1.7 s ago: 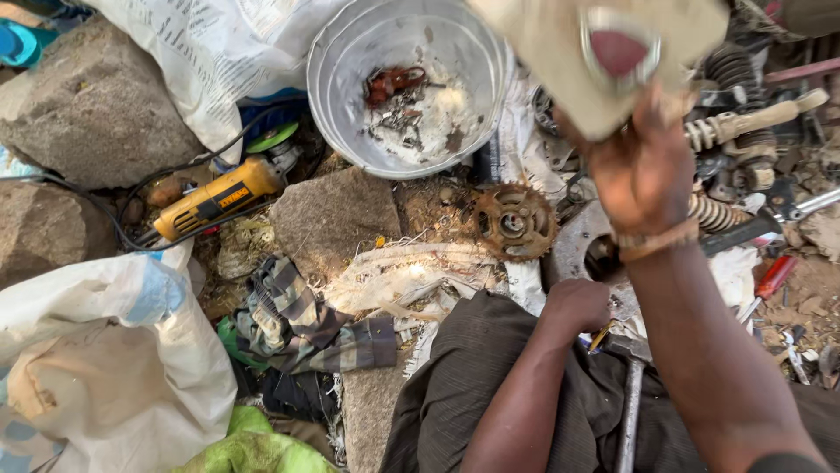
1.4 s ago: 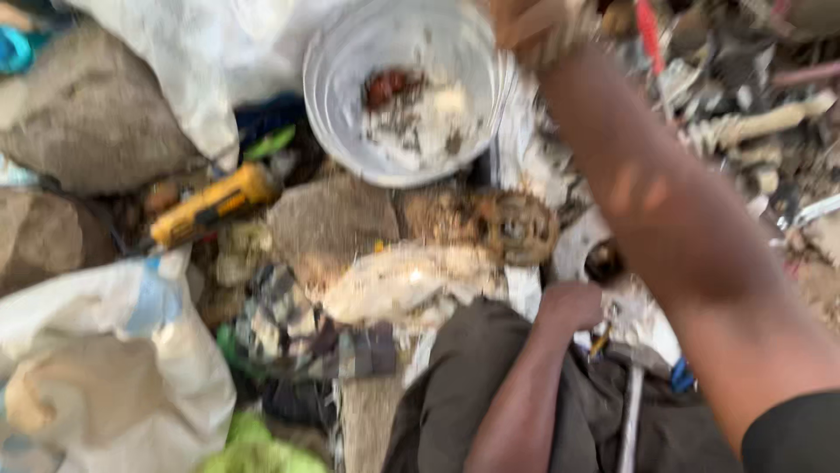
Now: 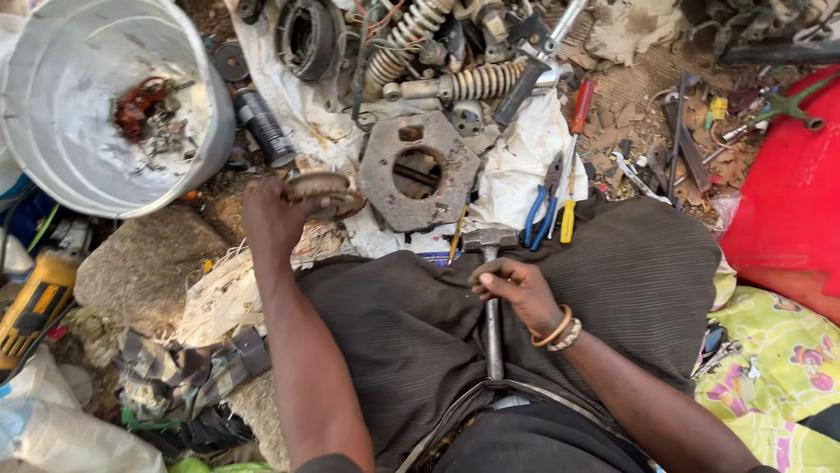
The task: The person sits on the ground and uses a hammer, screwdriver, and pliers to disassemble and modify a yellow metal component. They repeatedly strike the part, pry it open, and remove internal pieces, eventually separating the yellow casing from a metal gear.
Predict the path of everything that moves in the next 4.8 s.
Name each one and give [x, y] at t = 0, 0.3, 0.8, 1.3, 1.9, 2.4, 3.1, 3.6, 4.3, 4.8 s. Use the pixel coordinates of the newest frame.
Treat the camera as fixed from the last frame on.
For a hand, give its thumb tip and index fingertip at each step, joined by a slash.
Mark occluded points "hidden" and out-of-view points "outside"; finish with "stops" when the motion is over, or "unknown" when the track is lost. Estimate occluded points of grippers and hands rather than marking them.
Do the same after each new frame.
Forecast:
rusty sprocket with hub: [320, 196] [332, 189] [393, 178] [408, 185] [405, 165] [395, 157] stops
steel chisel: [688, 145] [688, 145] [688, 145] [688, 145] [733, 143] [421, 196] [461, 184] [445, 176] [420, 163] [411, 169]
hammer with steel handle: [492, 302] [492, 302] [492, 302] [492, 302] [492, 302] [492, 302] [492, 302] [490, 287] [515, 272] [542, 241]
left hand: [326, 205]/[291, 200] [344, 207]/[322, 190] [361, 184]/[352, 192] [333, 197]/[324, 199] [366, 178]/[361, 185] [431, 200]/[441, 196] [477, 170]/[461, 159] [465, 160]/[452, 145] [426, 141]/[418, 164] [415, 141]/[412, 166]
right hand: [483, 278]/[474, 278] [463, 284]/[456, 282] [453, 282]/[449, 278] [678, 197]/[690, 188] [743, 171]/[737, 165] [470, 260]/[465, 246] [457, 278]/[462, 252] [471, 259]/[469, 256] [493, 259]/[495, 247] [516, 236]/[524, 203]

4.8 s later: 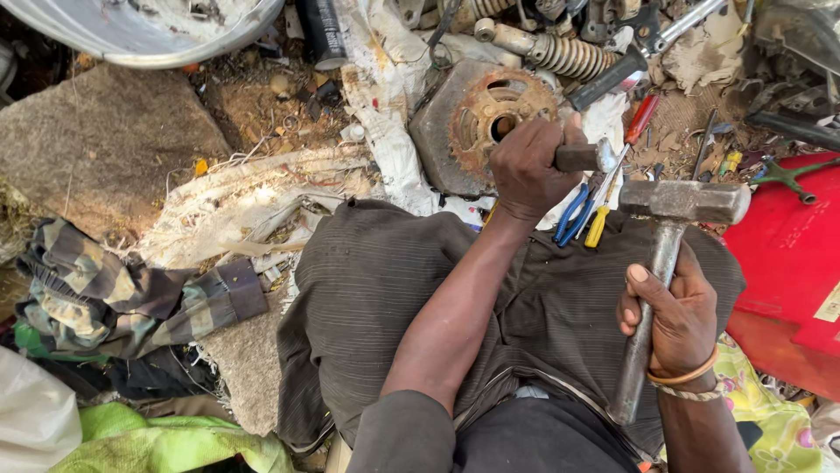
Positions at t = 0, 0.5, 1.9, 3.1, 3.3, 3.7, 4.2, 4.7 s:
rusty sprocket with hub: [504, 124] [504, 124] [504, 124] [504, 124] [504, 124] [504, 124] [522, 126] [516, 128]
steel chisel: [556, 158] [548, 139] [474, 129] [540, 142] [543, 144] [576, 160] [442, 149] [447, 126]
hammer with steel handle: [656, 286] [767, 334] [602, 330] [762, 328] [705, 281] [792, 325] [609, 308] [609, 304]
left hand: [577, 128]/[556, 154] [572, 110]/[554, 136] [506, 131]/[491, 126] [582, 126]/[566, 140] [588, 122]/[570, 139] [612, 138]/[585, 158] [471, 130]/[455, 121] [453, 91]/[470, 100]
right hand: [638, 274]/[648, 239] [708, 275]/[722, 257] [583, 292]/[572, 283] [719, 281]/[726, 276] [792, 280]/[788, 277] [827, 313]/[789, 311] [603, 263]/[593, 265] [599, 265]/[586, 263]

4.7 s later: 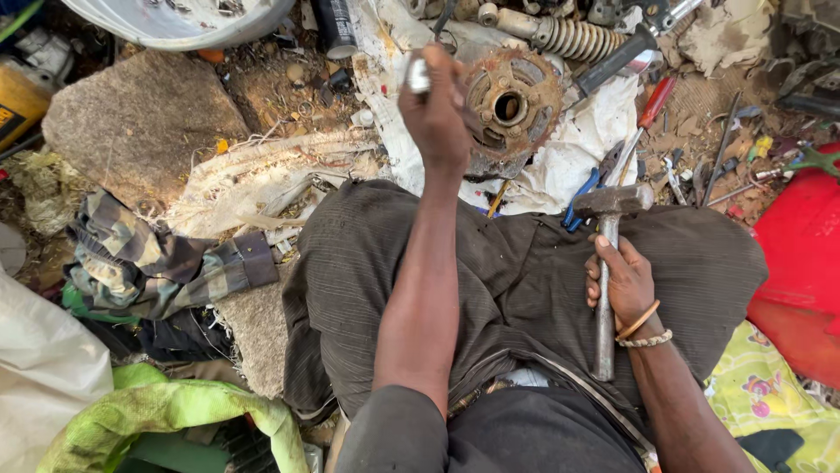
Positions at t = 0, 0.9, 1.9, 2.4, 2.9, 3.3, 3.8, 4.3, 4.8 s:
steel chisel: [440, 99] [536, 96] [441, 134] [528, 97] [537, 108] [540, 110] [531, 119] [443, 130] [423, 133]
hammer with steel handle: [608, 273] [792, 244] [612, 275] [600, 265] [601, 260] [608, 263] [637, 218] [597, 268] [590, 263]
left hand: [440, 61]/[458, 69] [577, 60]/[557, 95] [476, 94]/[457, 104] [552, 91]/[548, 73] [585, 103]/[584, 79] [574, 97]/[569, 89] [567, 122]/[561, 111] [458, 112]/[444, 104] [451, 95]/[442, 83]
right hand: [600, 236]/[589, 237] [729, 185]/[734, 187] [595, 238]/[594, 252] [581, 232]/[583, 247] [583, 232]/[584, 245] [593, 233]/[594, 245] [619, 224]/[620, 236] [597, 230]/[582, 245] [589, 228]/[573, 243]

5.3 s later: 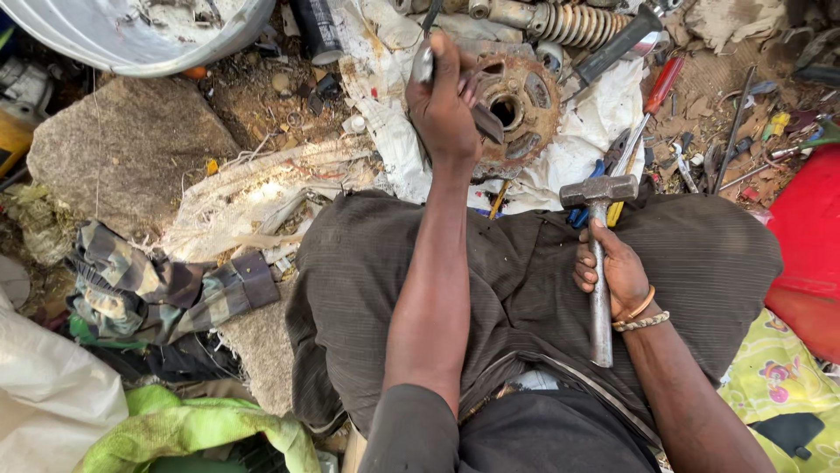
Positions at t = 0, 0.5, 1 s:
steel chisel: [457, 97] [456, 92] [477, 85]
left hand: [434, 48]/[465, 65] [451, 44]/[477, 62] [487, 49]/[508, 64]

